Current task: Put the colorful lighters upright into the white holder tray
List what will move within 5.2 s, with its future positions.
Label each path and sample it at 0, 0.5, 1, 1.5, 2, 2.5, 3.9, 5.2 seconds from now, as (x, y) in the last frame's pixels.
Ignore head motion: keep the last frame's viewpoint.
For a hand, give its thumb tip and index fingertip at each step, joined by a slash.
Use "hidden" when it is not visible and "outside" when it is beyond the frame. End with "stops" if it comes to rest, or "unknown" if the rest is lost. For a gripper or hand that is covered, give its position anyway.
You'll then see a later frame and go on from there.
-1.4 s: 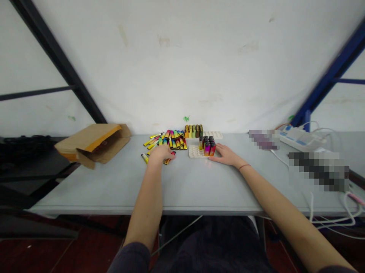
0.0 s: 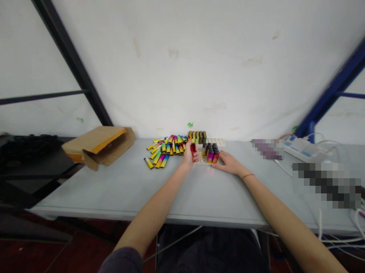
red and yellow lighter: (193, 150) (193, 150) (195, 152) (194, 151) (196, 148) (203, 153) stops
blue and yellow lighter: (165, 161) (165, 161) (165, 161) (165, 161) (165, 161) (165, 161) (168, 166) (184, 161)
silver and yellow lighter: (149, 163) (149, 163) (149, 163) (149, 163) (149, 163) (149, 163) hidden (166, 167)
left hand: (191, 138)/(195, 150) (189, 142)/(194, 151) (192, 141)/(195, 151) (191, 142)/(194, 149) (200, 144)/(201, 141) (204, 151)/(206, 147) (170, 161)/(163, 160) (186, 162)/(183, 155)

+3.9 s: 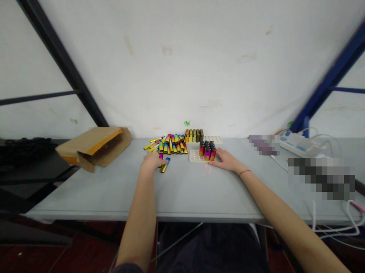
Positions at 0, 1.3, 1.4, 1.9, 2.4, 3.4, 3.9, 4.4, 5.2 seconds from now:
blue and yellow lighter: (165, 165) (182, 160) (182, 160) (185, 159) (187, 147) (181, 150) (191, 152) (201, 154) (203, 153)
purple and yellow lighter: (161, 159) hidden hidden hidden hidden hidden hidden hidden (179, 156)
left hand: (168, 161)/(161, 159) (184, 161)/(180, 154) (185, 161)/(181, 155) (185, 161)/(184, 158) (184, 139)/(191, 144) (178, 143)/(182, 152) unknown

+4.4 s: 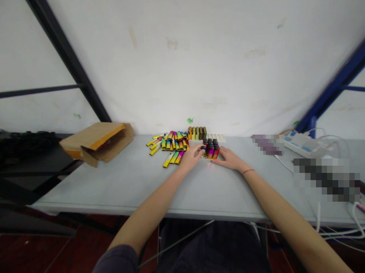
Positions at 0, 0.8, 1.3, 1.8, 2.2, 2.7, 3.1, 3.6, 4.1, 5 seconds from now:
purple and yellow lighter: hidden (181, 153) (183, 149) (185, 145) (186, 147) (185, 148) (185, 148) (191, 148) (203, 152) (205, 153)
left hand: (204, 150)/(206, 147) (182, 154)/(181, 153) (182, 149)/(185, 153) (188, 139)/(189, 145) (182, 139)/(187, 150) (183, 141)/(186, 150) (182, 142)/(185, 151) (191, 142)/(194, 145) (201, 149)/(204, 147) (202, 151)/(206, 147)

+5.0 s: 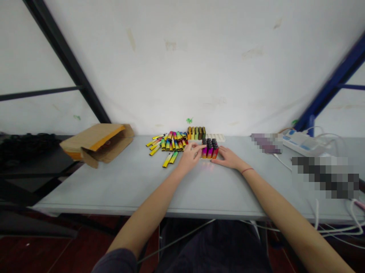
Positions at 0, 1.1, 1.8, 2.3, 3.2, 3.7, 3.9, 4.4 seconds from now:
green and yellow lighter: (173, 158) (187, 149) (188, 150) (188, 150) (188, 145) (196, 142) (196, 142) (198, 143)
left hand: (201, 151)/(206, 146) (184, 142)/(188, 146) (183, 138)/(190, 151) (185, 145)/(189, 152) (186, 139)/(189, 142) (196, 142)/(197, 138) (197, 143)/(198, 139) (198, 144)/(200, 140)

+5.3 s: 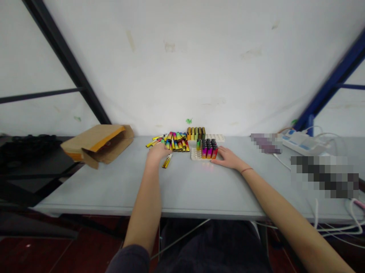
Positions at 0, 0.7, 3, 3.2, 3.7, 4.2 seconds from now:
silver and yellow lighter: (167, 162) (178, 155) hidden (186, 143) (193, 145) (198, 147)
left hand: (173, 145)/(169, 148) (183, 151)/(178, 151) unknown

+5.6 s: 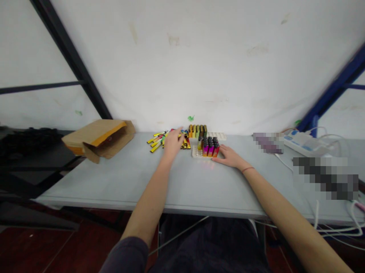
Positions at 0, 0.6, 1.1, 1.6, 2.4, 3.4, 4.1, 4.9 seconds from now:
metallic yellow lighter: (179, 135) hidden hidden (172, 137) (182, 142) (184, 143) (192, 140) (199, 145)
left hand: (180, 136)/(181, 130) (162, 147)/(158, 145) (156, 145)/(155, 145) (172, 132)/(175, 136) (180, 131)/(185, 142) (180, 133)/(184, 143) (194, 137)/(194, 138) (198, 144)/(200, 139)

